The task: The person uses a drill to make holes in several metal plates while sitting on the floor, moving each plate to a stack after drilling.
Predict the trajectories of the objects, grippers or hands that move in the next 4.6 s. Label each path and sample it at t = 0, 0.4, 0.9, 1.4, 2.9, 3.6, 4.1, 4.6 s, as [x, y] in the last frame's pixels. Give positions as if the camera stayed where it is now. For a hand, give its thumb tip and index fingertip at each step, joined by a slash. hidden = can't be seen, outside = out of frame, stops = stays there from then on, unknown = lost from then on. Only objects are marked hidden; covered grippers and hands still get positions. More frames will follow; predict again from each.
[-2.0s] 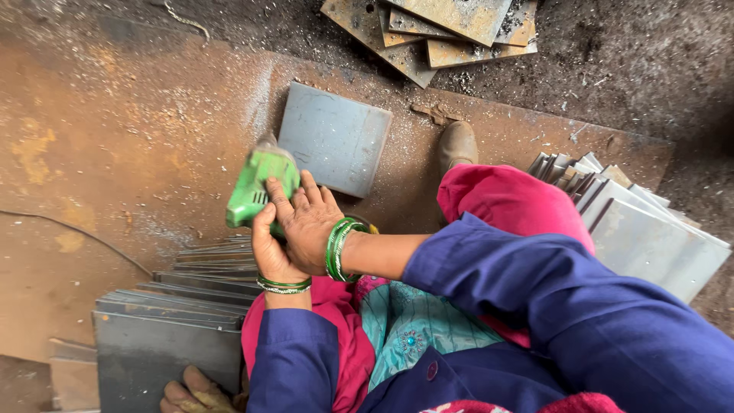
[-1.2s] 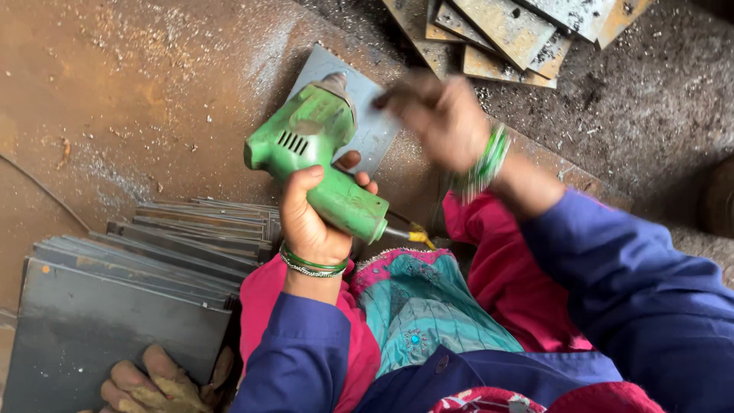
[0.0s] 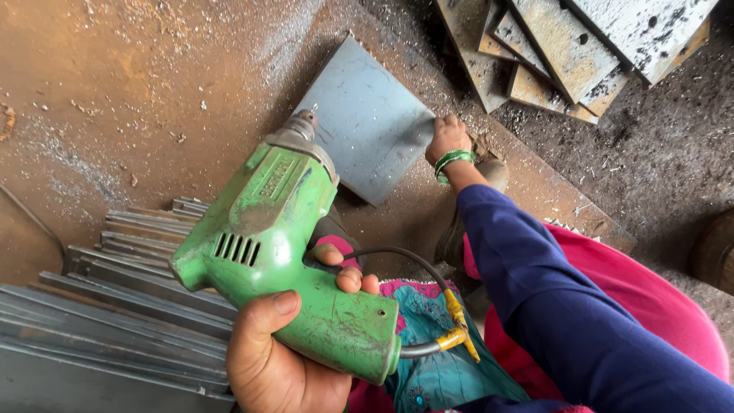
green electric drill: [273, 241] [268, 235] [272, 238] [286, 235] [302, 252] [297, 239] [290, 237] [281, 260]
square blue-grey metal plate: [361, 120] [361, 121] [365, 125] [368, 134] [374, 127] [387, 117] [393, 117] [359, 50]
left hand: [287, 301]/[314, 234] [284, 298]/[306, 225] [284, 303]/[299, 226] [300, 302]/[323, 243] [313, 321]/[321, 240] [309, 307]/[322, 237] [312, 309]/[327, 253] [307, 320]/[322, 273]
right hand: [441, 142]/[441, 119] [437, 145]/[442, 124] [428, 156]/[442, 135] [403, 187]/[397, 189] [327, 192]/[325, 160] [441, 146]/[454, 149] [443, 134]/[445, 132] [387, 1]/[395, 13]

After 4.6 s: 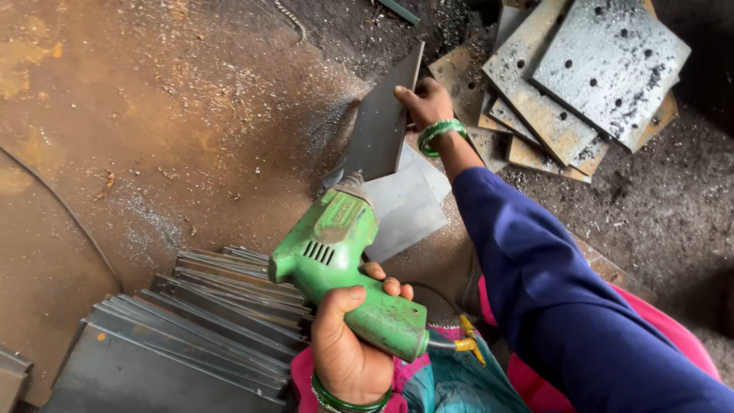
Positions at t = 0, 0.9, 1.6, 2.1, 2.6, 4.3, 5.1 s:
green electric drill: [337, 252] [337, 241] [256, 247] [272, 238] [256, 223] [514, 245] [471, 245]
square blue-grey metal plate: [382, 120] [411, 163] outside [684, 318] outside outside hidden
left hand: [357, 291]/[366, 265] [363, 263]/[372, 257] [263, 284]/[271, 250] [268, 283]/[272, 246] [249, 259]/[252, 221] [512, 304]/[504, 282] [534, 238]/[522, 234]
right hand: [399, 88]/[406, 94] [429, 161]/[430, 154] outside [697, 324]/[686, 313] outside [479, 254]/[473, 257] [516, 286]/[509, 279]

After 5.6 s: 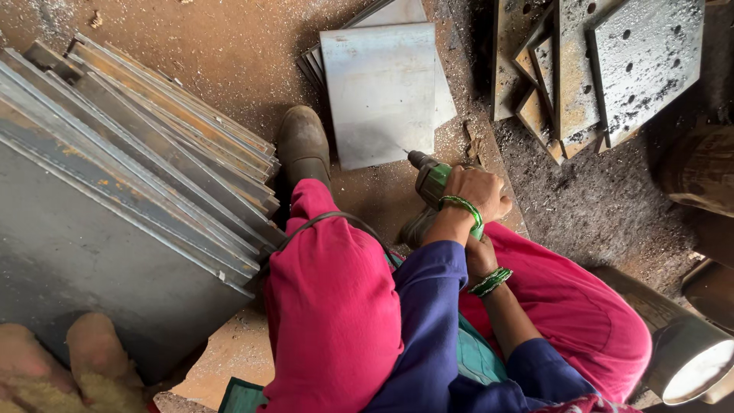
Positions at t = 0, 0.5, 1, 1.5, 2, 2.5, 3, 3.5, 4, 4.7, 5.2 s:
green electric drill: [436, 184] [436, 184] [437, 183] [431, 178] [431, 175] [428, 177] [426, 175] [424, 175] [422, 176] [423, 176] [440, 186]
left hand: [505, 200]/[489, 203] [504, 199]/[493, 199] [507, 200]/[493, 199] [496, 185]/[484, 177] [484, 177]/[474, 176] [484, 176]/[470, 174] [481, 178]/[468, 176] [479, 178]/[466, 175] [477, 178]/[464, 176] [478, 178]/[464, 174] [465, 176]/[459, 172]
right hand: [459, 231]/[451, 224] [458, 230]/[449, 223] [459, 230]/[452, 224] [451, 218]/[443, 213] [440, 215]/[439, 211] [437, 219]/[437, 220] [436, 219]/[437, 217] [435, 219]/[434, 217] [432, 218]/[431, 213] [432, 216]/[431, 215] [420, 211]/[424, 207]

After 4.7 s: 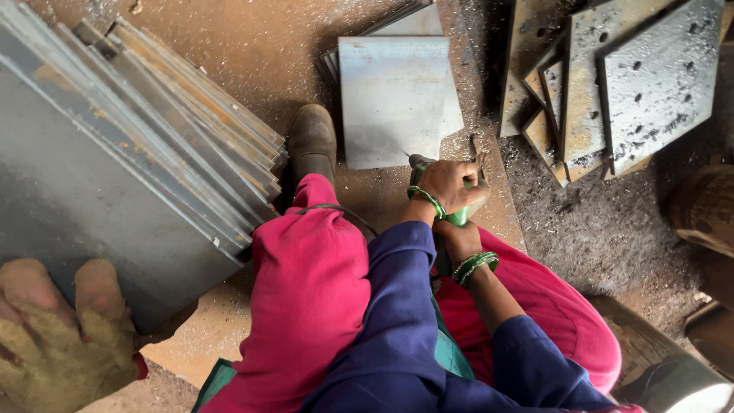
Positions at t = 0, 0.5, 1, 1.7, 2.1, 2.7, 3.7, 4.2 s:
green electric drill: [430, 184] [445, 195] [441, 196] [433, 197] [429, 188] [431, 183] [433, 184] [437, 186]
left hand: [483, 191]/[471, 186] [471, 187]/[465, 182] [465, 180]/[459, 179] [454, 176]/[448, 175] [449, 178]/[441, 164] [435, 167]/[435, 162] stops
right hand: [436, 224]/[435, 223] [424, 217]/[429, 214] [414, 213]/[424, 212] [411, 213]/[419, 214] [409, 202]/[420, 202] [417, 211]/[430, 206] [425, 212]/[434, 206] [429, 214]/[435, 210]

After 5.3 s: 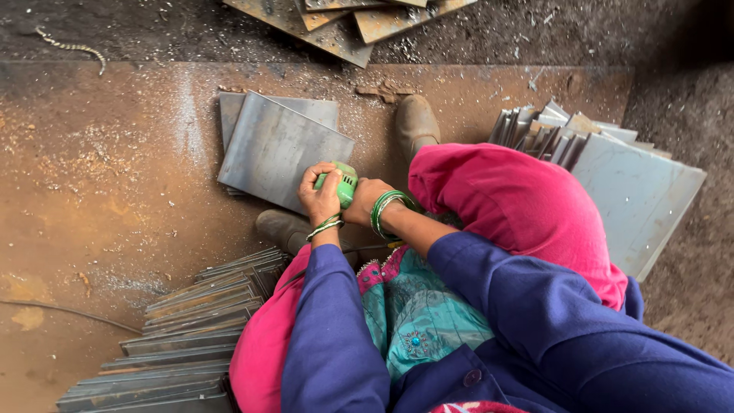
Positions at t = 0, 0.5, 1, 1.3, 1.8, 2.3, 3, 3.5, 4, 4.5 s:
green electric drill: [343, 185] [344, 185] [343, 187] [344, 187] [345, 186] [347, 186] [345, 185] [359, 175] [360, 205] [339, 198]
left hand: [336, 172]/[331, 169] [337, 169]/[333, 168] [337, 169]/[334, 169] [338, 169]/[335, 169] [339, 168]/[336, 169] [340, 169]/[336, 168] [339, 168]/[335, 168] [354, 158]/[347, 157] [379, 169]/[372, 165] [370, 168]/[364, 166]
right hand: [342, 215]/[363, 199] [339, 216]/[362, 200] [338, 220]/[363, 200] [340, 219]/[364, 202] [341, 218]/[365, 200] [342, 217]/[365, 200] [342, 215]/[364, 206] [364, 202]/[372, 200] [400, 209]/[400, 204] [384, 211]/[387, 204]

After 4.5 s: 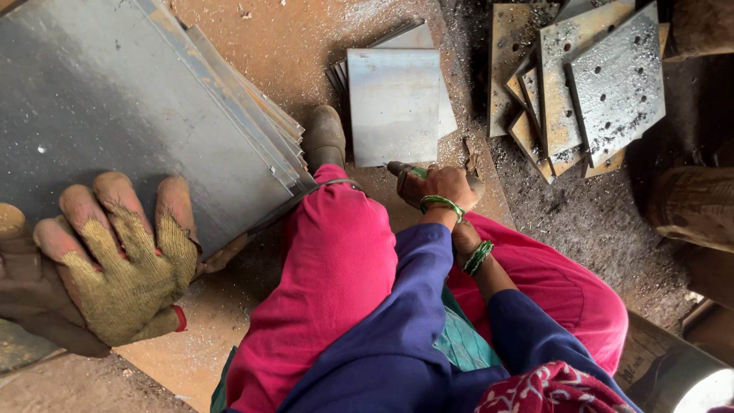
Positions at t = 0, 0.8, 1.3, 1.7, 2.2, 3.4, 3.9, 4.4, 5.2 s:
green electric drill: [413, 184] [410, 182] [404, 186] [403, 186] [422, 201] [394, 186] stops
left hand: [467, 194]/[457, 187] [461, 191]/[454, 183] [456, 191]/[452, 181] [457, 192]/[450, 183] [435, 184]/[428, 180] [396, 169]/[397, 168] stops
right hand: [437, 226]/[433, 223] [432, 222]/[429, 218] [427, 221]/[424, 216] [426, 219]/[424, 212] [406, 218]/[416, 205] [387, 205]/[408, 193] stops

